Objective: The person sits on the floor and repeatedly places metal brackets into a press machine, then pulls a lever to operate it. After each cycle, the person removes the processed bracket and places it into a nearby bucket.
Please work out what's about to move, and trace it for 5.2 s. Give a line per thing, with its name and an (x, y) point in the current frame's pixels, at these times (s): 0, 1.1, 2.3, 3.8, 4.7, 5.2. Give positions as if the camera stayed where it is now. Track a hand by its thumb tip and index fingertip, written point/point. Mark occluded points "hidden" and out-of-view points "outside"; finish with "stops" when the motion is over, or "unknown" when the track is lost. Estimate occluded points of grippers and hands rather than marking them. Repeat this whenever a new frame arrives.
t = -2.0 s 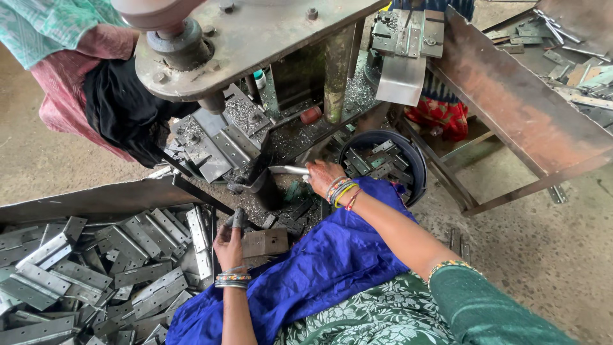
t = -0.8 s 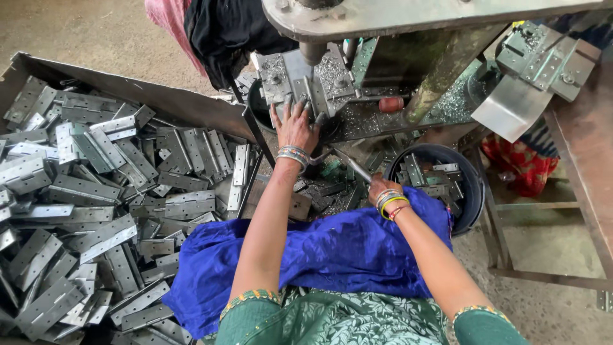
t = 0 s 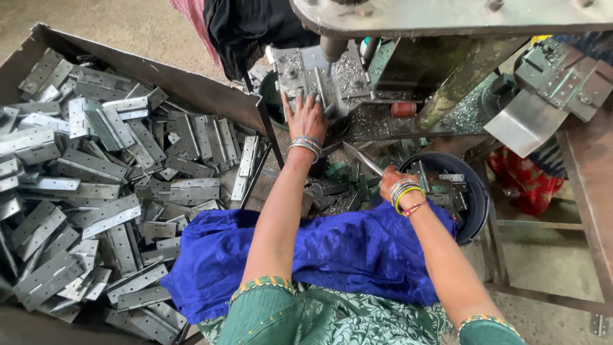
metal press lever handle: (364, 160) (365, 166) (365, 155) (353, 160) stops
steel hinge bracket with holes: (319, 88) (320, 73) (331, 41) (307, 85) stops
left hand: (322, 111)/(317, 101) (333, 117)/(319, 96) (339, 79)/(324, 58) (232, 167)/(227, 157) (230, 172)/(227, 168) (231, 177)/(228, 170)
right hand: (387, 182)/(392, 177) (389, 199)/(391, 184) (374, 181)/(378, 172) (353, 167)/(362, 162) stops

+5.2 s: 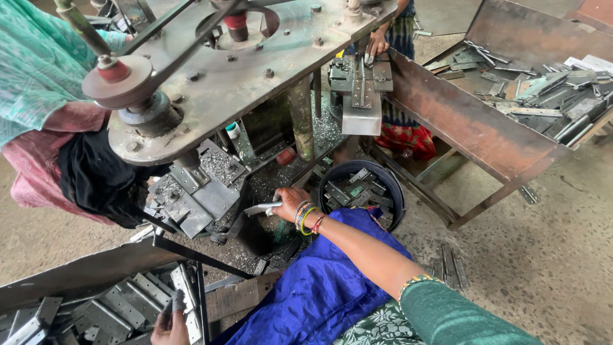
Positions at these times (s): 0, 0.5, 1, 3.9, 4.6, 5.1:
metal press lever handle: (262, 207) (267, 208) (265, 208) (271, 196) stops
left hand: (176, 300)/(170, 296) (183, 307)/(179, 301) (178, 302)/(176, 298) (196, 280)/(191, 280) (188, 283)/(182, 282) (183, 280)/(179, 278)
right hand: (269, 212)/(276, 202) (275, 213)/(281, 203) (269, 213)/(274, 204) (314, 128)/(319, 106) (304, 133)/(311, 109) unknown

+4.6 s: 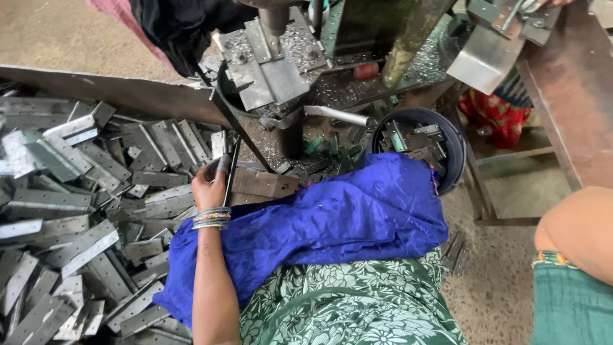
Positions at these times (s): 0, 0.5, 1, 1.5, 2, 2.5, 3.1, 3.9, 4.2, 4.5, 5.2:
metal press lever handle: (337, 115) (337, 115) (337, 115) (326, 100) (320, 89) (321, 96) (326, 99) (364, 105) stops
steel hinge bracket with holes: (192, 142) (192, 142) (192, 142) (192, 142) (173, 112) (189, 127) (194, 131) (300, 113) (286, 123) (298, 66) (311, 73)
blue cloth: (311, 222) (311, 222) (311, 222) (311, 222) (311, 222) (311, 222) (311, 222) (311, 222) (311, 222) (311, 222) (332, 212)
left hand: (220, 168)/(215, 164) (216, 161)/(212, 156) (224, 170)/(216, 165) (196, 138)/(157, 134) (178, 120)/(159, 109) (194, 140)/(169, 140) (196, 143)/(186, 138) (295, 133)/(295, 129) (268, 135)/(266, 129) (226, 177)/(219, 175) (237, 281)/(225, 271)

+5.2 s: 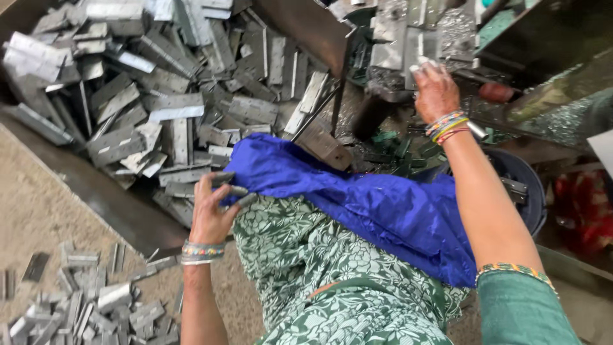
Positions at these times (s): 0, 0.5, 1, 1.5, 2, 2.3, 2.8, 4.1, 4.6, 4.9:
metal press lever handle: (469, 126) (469, 126) (469, 126) (469, 126) (465, 106) (459, 105) (430, 129) (437, 132) (439, 131) (432, 140)
steel hinge bracket with holes: (421, 56) (423, 58) (423, 58) (423, 58) (428, 46) (429, 33) (432, 27) (441, 5) stops
blue cloth: (354, 201) (348, 206) (343, 215) (356, 206) stops
left hand: (242, 206)/(237, 191) (202, 249)/(200, 227) (212, 264)/(213, 243) (208, 215)/(184, 196) (440, 77)/(431, 46) (435, 62)/(429, 27) (439, 52)/(432, 22) (446, 50)/(440, 18) (449, 48)/(439, 21) (438, 56)/(434, 24)
right hand: (421, 84)/(413, 68) (458, 203)/(464, 187) (480, 296)/(477, 282) (519, 194)/(540, 183) (472, 123)/(482, 121) (469, 123)/(480, 119) (425, 155)/(429, 153) (442, 176)/(448, 167) (442, 167)/(450, 162) (434, 170)/(438, 165)

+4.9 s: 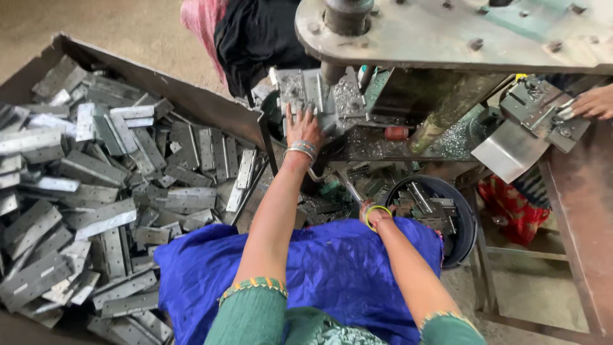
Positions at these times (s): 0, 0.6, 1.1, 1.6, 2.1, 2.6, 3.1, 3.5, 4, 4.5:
metal press lever handle: (352, 191) (355, 178) (358, 176) (355, 177) (366, 177) (358, 172) (334, 165) (314, 158) stops
steel hinge bracket with holes: (319, 91) (318, 78) (319, 82) (316, 84) (330, 144) (331, 177) (311, 169) (302, 117) (275, 118) (281, 119)
left hand: (325, 130)/(314, 108) (330, 102)/(313, 93) (328, 108)/(315, 98) (328, 103)/(314, 98) (320, 164)/(327, 149) (321, 190)/(324, 180) (287, 180)/(287, 169) (283, 187)/(259, 152) (265, 178)/(229, 149) (247, 175)/(234, 152)
right hand: (362, 217)/(364, 211) (371, 206)/(375, 204) (374, 203)/(378, 201) (373, 198)/(376, 194) (381, 191)/(385, 183) (359, 197)/(369, 162) (332, 170)/(332, 158) (306, 136)/(298, 127) (260, 150)/(247, 118) (304, 170)/(342, 140)

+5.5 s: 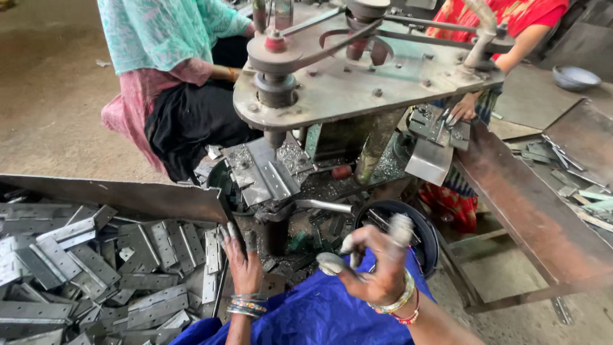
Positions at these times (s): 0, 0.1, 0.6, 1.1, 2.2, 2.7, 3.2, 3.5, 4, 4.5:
metal press lever handle: (325, 205) (325, 205) (325, 205) (325, 205) (325, 205) (325, 205) (325, 205) (325, 205) (321, 204) (338, 196)
steel hinge bracket with holes: (279, 180) (279, 180) (279, 180) (279, 180) (279, 180) (279, 180) (279, 180) (279, 180) (279, 180) (305, 167)
left hand: (252, 244)/(234, 234) (252, 244)/(234, 234) (252, 248)/(235, 235) (253, 246)/(234, 235) (258, 238)/(239, 227) (261, 238)/(243, 229) (268, 239)/(246, 226) (271, 241)/(252, 227) (269, 244)/(257, 239) (319, 190)/(291, 179)
right hand: (327, 264)/(376, 220) (319, 264)/(366, 210) (316, 264)/(333, 213) (309, 261)/(311, 227) (293, 303)/(283, 266) (278, 282)/(270, 266) (276, 286)/(263, 265) (283, 284)/(271, 253) (331, 226)/(328, 200) (348, 202)/(352, 195)

